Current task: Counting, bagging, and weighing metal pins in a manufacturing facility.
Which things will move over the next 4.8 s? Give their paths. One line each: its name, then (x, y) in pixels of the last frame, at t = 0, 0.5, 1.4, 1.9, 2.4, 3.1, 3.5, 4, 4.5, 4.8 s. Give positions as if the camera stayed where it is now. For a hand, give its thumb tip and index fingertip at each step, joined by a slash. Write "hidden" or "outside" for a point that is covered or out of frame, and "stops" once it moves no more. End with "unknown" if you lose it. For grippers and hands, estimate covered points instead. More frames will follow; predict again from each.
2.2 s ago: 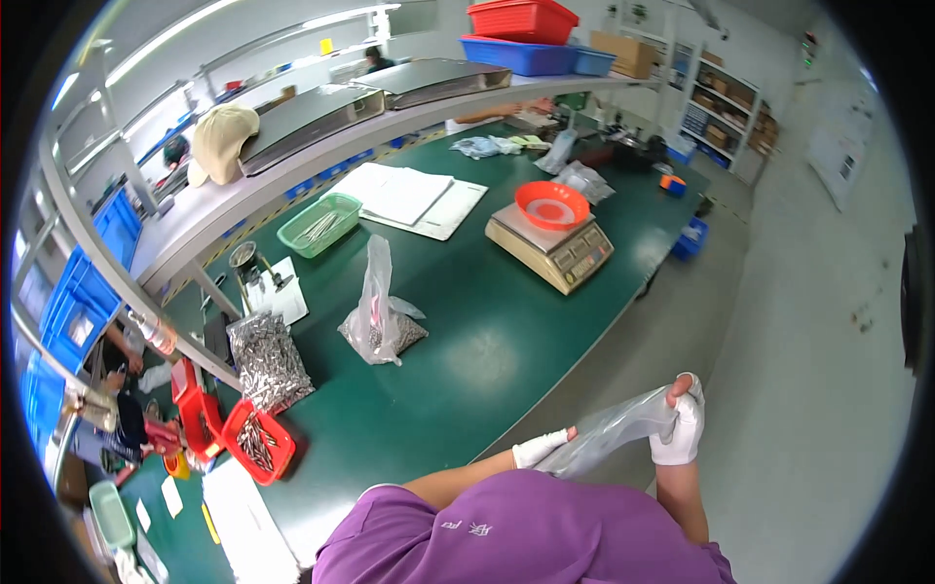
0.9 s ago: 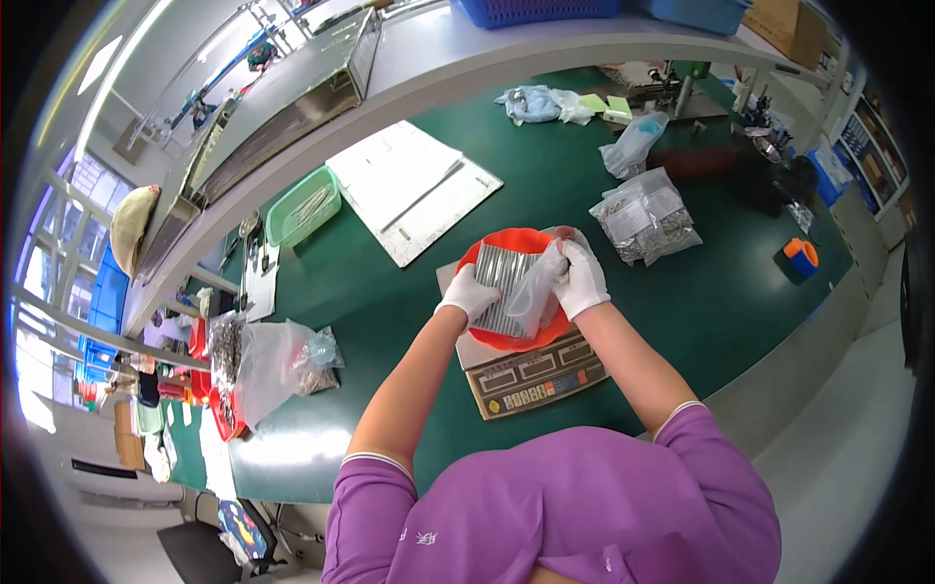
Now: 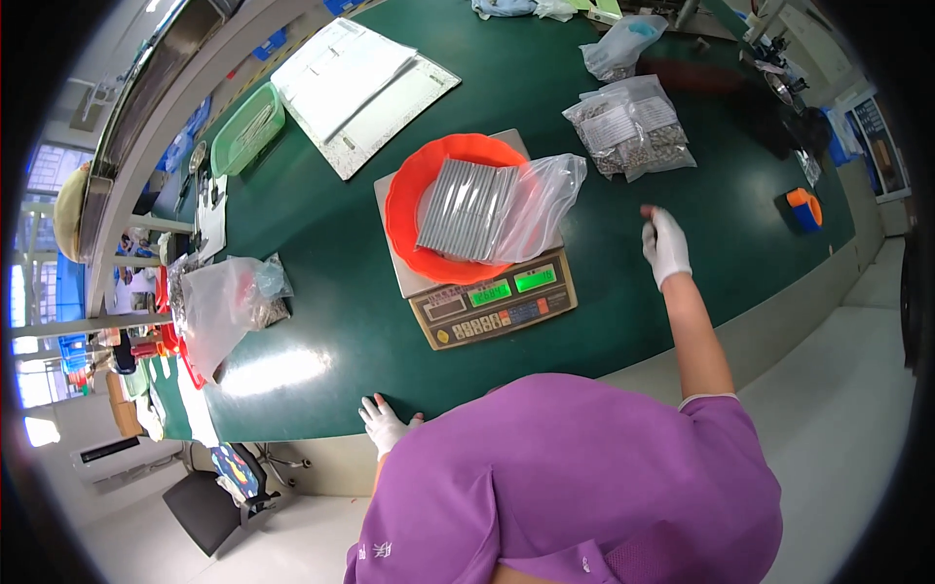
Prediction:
left hand: (413, 414)/(373, 398) (415, 420)/(376, 387) (393, 509)/(396, 508) (347, 502)/(353, 499) (296, 503)/(303, 503) (212, 449)/(214, 448) (183, 431)/(179, 430) (177, 413)/(174, 409) stops
right hand: (655, 207)/(644, 210) (604, 286)/(599, 303) (353, 436)/(350, 431) (274, 414)/(272, 412) (240, 455)/(241, 454) (204, 426)/(203, 423) (214, 427)/(206, 422) (207, 420)/(211, 419) stops

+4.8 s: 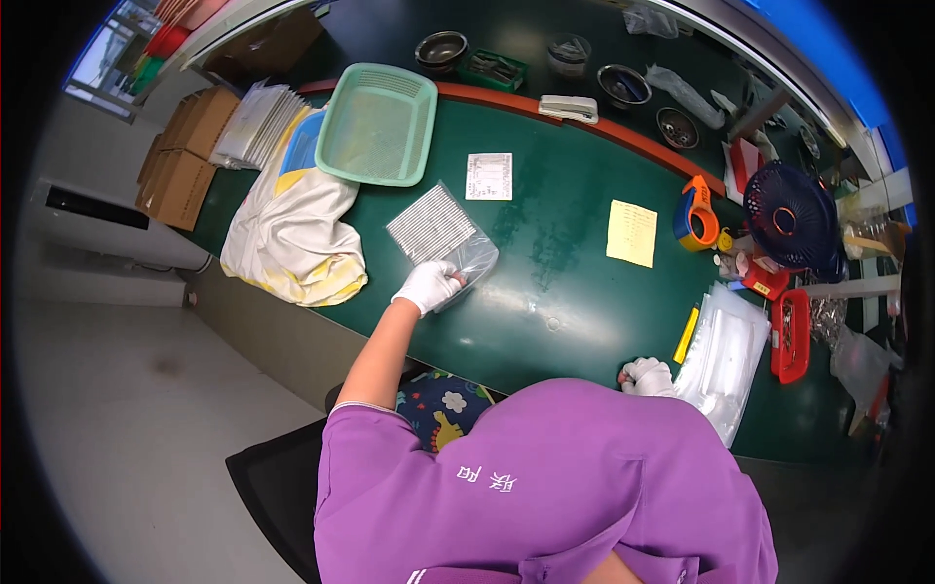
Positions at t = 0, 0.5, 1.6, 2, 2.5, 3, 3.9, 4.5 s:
flat clear plastic bag of metal pins: (441, 241) (500, 275) (495, 278) (492, 271) stops
left hand: (457, 283)/(455, 280) (530, 309)/(524, 314) (468, 290)/(447, 261) (470, 289)/(452, 258) (468, 287)/(452, 258) (469, 288)/(452, 260) (468, 287)/(453, 260) (462, 284)/(452, 259)
right hand: (627, 384)/(626, 380) (566, 317)/(554, 301) (522, 307)/(514, 292) (504, 296)/(493, 284) (503, 299)/(497, 291) (509, 303)/(505, 298) (506, 304)/(494, 294) (529, 318)/(534, 314)

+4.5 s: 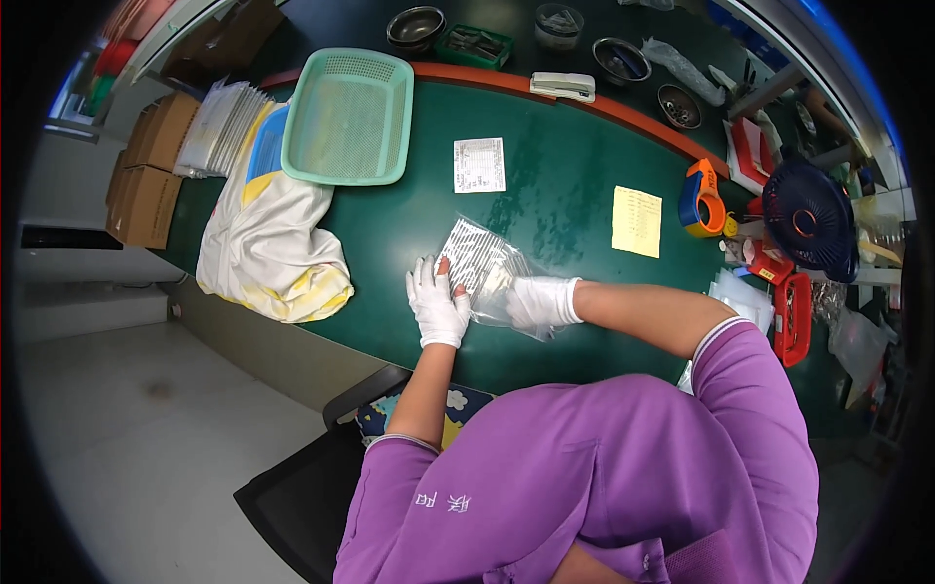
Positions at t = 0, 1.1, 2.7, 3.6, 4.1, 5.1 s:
flat clear plastic bag of metal pins: (494, 273) (500, 280) (657, 420) hidden hidden hidden
bundle of metal pins: (519, 304) (539, 350) (737, 425) (773, 500) (800, 484) (848, 430)
left hand: (458, 285)/(445, 259) (457, 285)/(443, 258) (708, 442)/(694, 443) (801, 474)/(779, 481) (788, 490)/(785, 485) (846, 438)/(841, 439)
right hand: (532, 316)/(536, 311) (535, 350)/(536, 346) (745, 414)/(725, 423) (779, 486)/(773, 488) (810, 479)/(806, 477) (854, 424)/(849, 422)

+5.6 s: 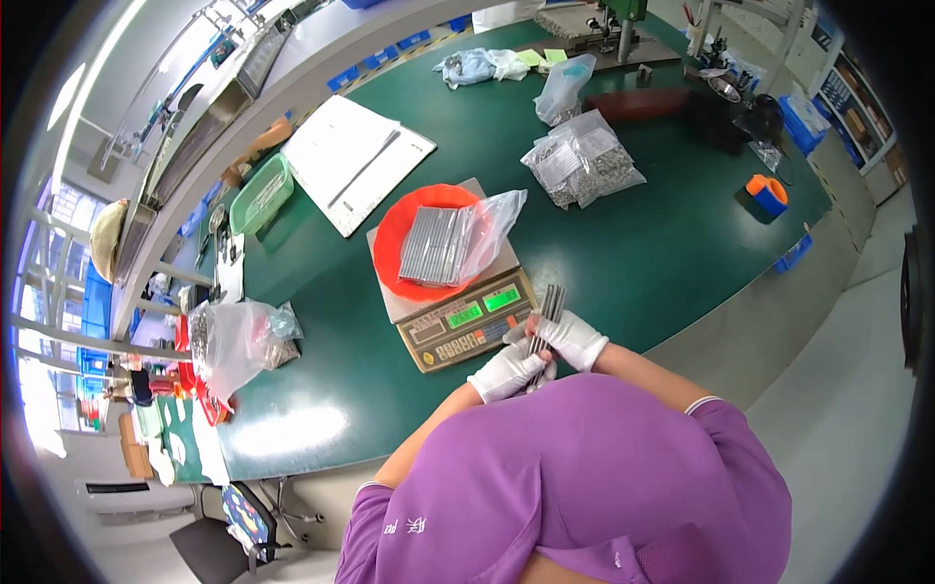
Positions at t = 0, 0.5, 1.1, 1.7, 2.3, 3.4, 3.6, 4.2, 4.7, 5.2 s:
bundle of metal pins: (546, 324) (537, 315) (531, 322) (534, 324) (536, 324) (542, 316) (546, 317) (538, 345) (449, 425) (357, 541)
left hand: (550, 353)/(550, 360) (551, 332)/(553, 325) (546, 339)/(547, 329) (546, 342)/(548, 331) (545, 340)/(548, 332) (545, 336)/(553, 333) (545, 337)/(550, 328) (561, 367)/(556, 364) (469, 425)/(476, 442) (361, 531)/(376, 538)
right hand: (527, 318)/(518, 333) (540, 299)/(543, 292) (534, 307)/(536, 304) (532, 314)/(536, 304) (528, 308)/(527, 298) (526, 311)/(529, 309) (528, 315)/(533, 308) (514, 332)/(526, 345) (400, 406)/(428, 421) (320, 538)/(339, 540)

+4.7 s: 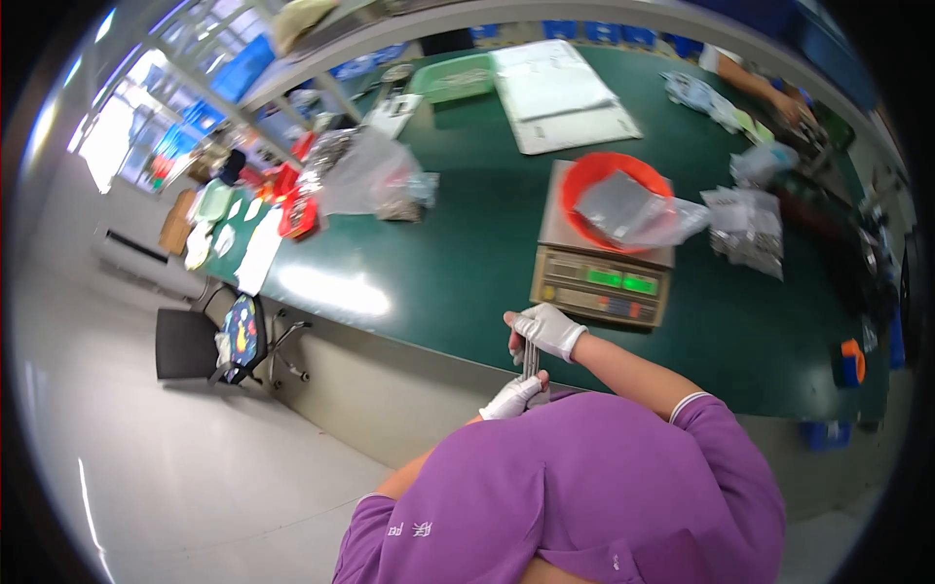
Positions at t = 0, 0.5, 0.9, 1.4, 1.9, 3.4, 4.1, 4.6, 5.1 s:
bundle of metal pins: (530, 359) (349, 413) (306, 394) (255, 348) (226, 323) (202, 308) (204, 296) (211, 282) (214, 286)
bundle of metal pins: hidden hidden hidden hidden hidden hidden (244, 238) (223, 259) (221, 280)
left hand: (546, 370)/(539, 389) (360, 406)/(369, 421) (317, 389)/(322, 393) (263, 343)/(265, 345) (231, 319)/(233, 319) (206, 307)/(207, 305) (208, 297)/(209, 295) (214, 283)/(217, 283) (214, 286)/(219, 288)
right hand: (503, 314)/(515, 344) (314, 389)/(331, 402) (279, 382)/(289, 391) (237, 340)/(240, 348) (217, 310)/(220, 322) (243, 245)/(247, 245) (243, 236)/(243, 234) (223, 250)/(224, 251) (220, 273)/(222, 275)

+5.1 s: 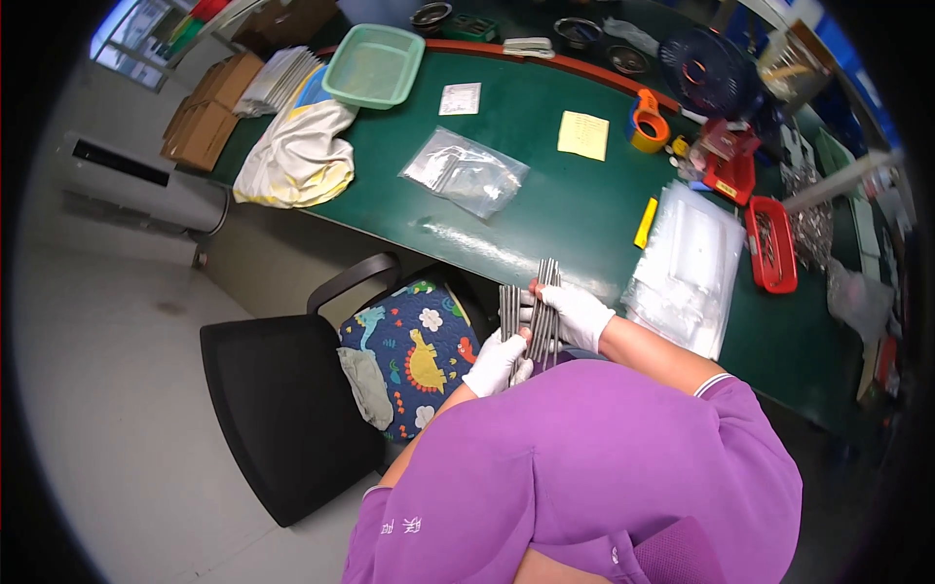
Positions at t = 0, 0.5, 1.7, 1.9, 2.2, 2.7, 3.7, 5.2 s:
bundle of metal pins: (510, 321) (600, 333) (808, 445) (827, 442) (838, 436) (851, 443) (866, 413) (865, 414)
bundle of metal pins: (545, 310) (610, 394) (802, 468) (821, 464) (832, 455) (847, 459) (866, 421) (869, 417)
left hand: (528, 327)/(533, 329) (611, 343)/(627, 349) (793, 471)/(799, 460) (812, 467)/(815, 463) (826, 458)/(829, 449) (841, 464)/(844, 456) (863, 430)/(861, 425) (863, 426)/(860, 424)
right hand: (536, 288)/(528, 290) (610, 384)/(613, 375) (812, 465)/(811, 455) (827, 464)/(826, 458) (836, 457)/(835, 454) (850, 459)/(850, 458) (869, 418)/(869, 415) (873, 419)/(874, 413)

